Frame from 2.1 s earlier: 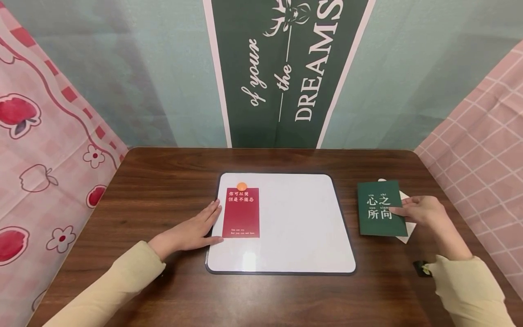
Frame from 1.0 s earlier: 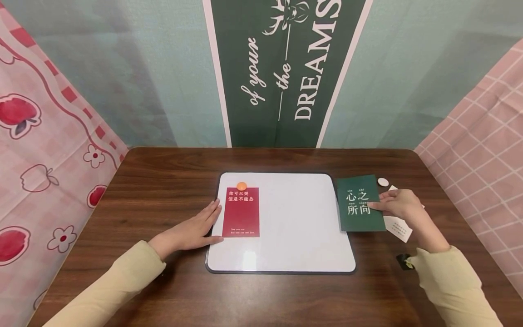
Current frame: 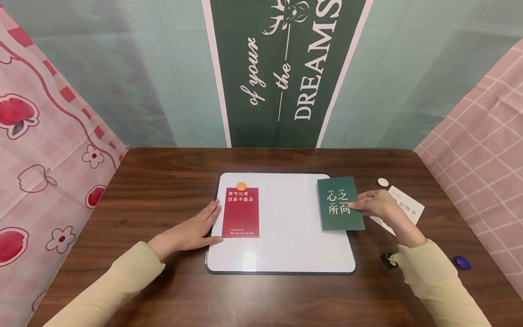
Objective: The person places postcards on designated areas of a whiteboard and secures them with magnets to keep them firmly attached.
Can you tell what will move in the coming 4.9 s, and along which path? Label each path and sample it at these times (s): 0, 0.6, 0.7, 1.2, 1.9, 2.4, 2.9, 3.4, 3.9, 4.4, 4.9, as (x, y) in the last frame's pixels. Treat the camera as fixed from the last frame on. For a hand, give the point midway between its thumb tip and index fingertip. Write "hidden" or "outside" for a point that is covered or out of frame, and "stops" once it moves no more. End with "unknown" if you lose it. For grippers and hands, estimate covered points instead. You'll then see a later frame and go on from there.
green postcard: (340, 203) (326, 202) (323, 202) (312, 205) (300, 207) (294, 208) (287, 208) (283, 209) stops
right hand: (360, 204) (345, 201) (343, 201) (331, 203) (319, 207) (312, 209) (306, 207) (301, 211) (300, 213) (299, 217) (305, 204)

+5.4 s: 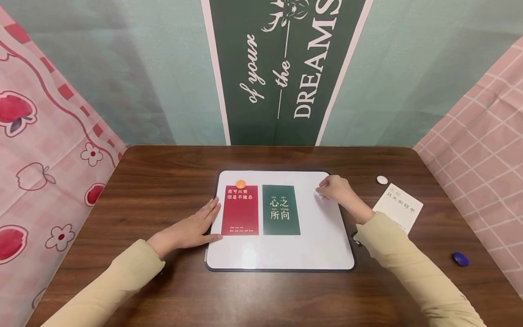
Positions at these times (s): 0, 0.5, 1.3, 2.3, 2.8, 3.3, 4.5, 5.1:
white round magnet: (382, 179) (382, 179) (382, 179) (382, 179) (382, 178) (383, 177) (377, 182) (367, 178)
right hand: (326, 190) (343, 187) (368, 178) (387, 177) unknown

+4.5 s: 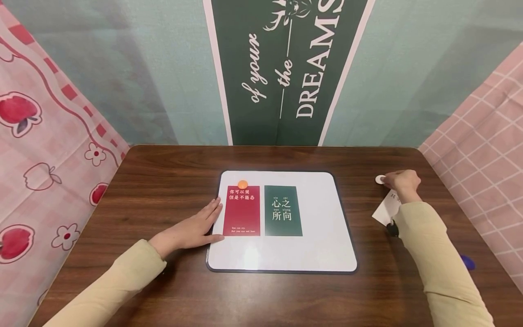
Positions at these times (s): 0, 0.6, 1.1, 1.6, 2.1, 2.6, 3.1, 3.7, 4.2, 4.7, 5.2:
white round magnet: (381, 179) (370, 175) (363, 174) (356, 173) (348, 173) (340, 172) (332, 171) (320, 169) (310, 170) (301, 172) (295, 175)
right hand: (392, 180) (380, 174) (374, 173) (368, 171) (360, 170) (352, 169) (343, 168) (330, 168) (320, 168) (309, 171) (299, 175)

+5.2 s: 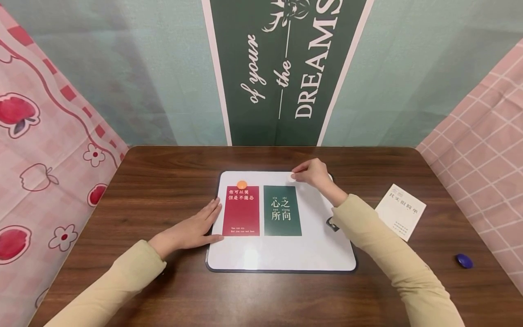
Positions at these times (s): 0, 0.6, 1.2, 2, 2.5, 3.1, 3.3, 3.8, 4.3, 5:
white round magnet: (293, 175) (286, 179) (279, 185) stops
right hand: (298, 175) (290, 177) (285, 181) (284, 182) (288, 181) (309, 185) (315, 185) (330, 185) (345, 185) (364, 187)

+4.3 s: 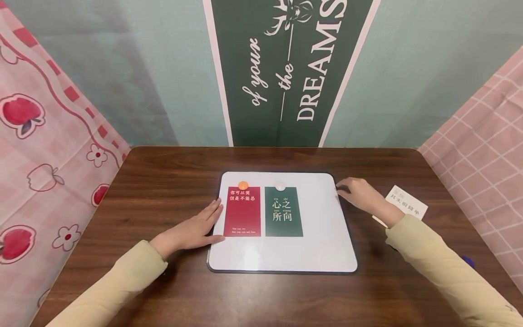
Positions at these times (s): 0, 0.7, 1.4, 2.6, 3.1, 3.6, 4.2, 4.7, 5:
right hand: (345, 189) (364, 191) (379, 192) (413, 202) unknown

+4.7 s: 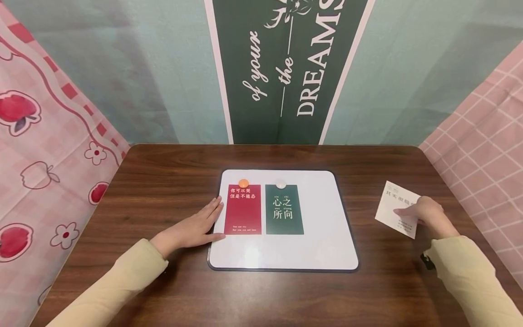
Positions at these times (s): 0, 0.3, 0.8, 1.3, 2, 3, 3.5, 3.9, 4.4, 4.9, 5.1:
cream white postcard: (400, 210) (398, 208) (398, 201) (398, 200) (400, 206) (398, 200) (393, 195) (386, 193) (377, 193) (368, 195) (365, 196)
right hand: (413, 217) (413, 215) (410, 210) (411, 208) (423, 209) (428, 196) (422, 189) (414, 187) (404, 186) (395, 188) (390, 190)

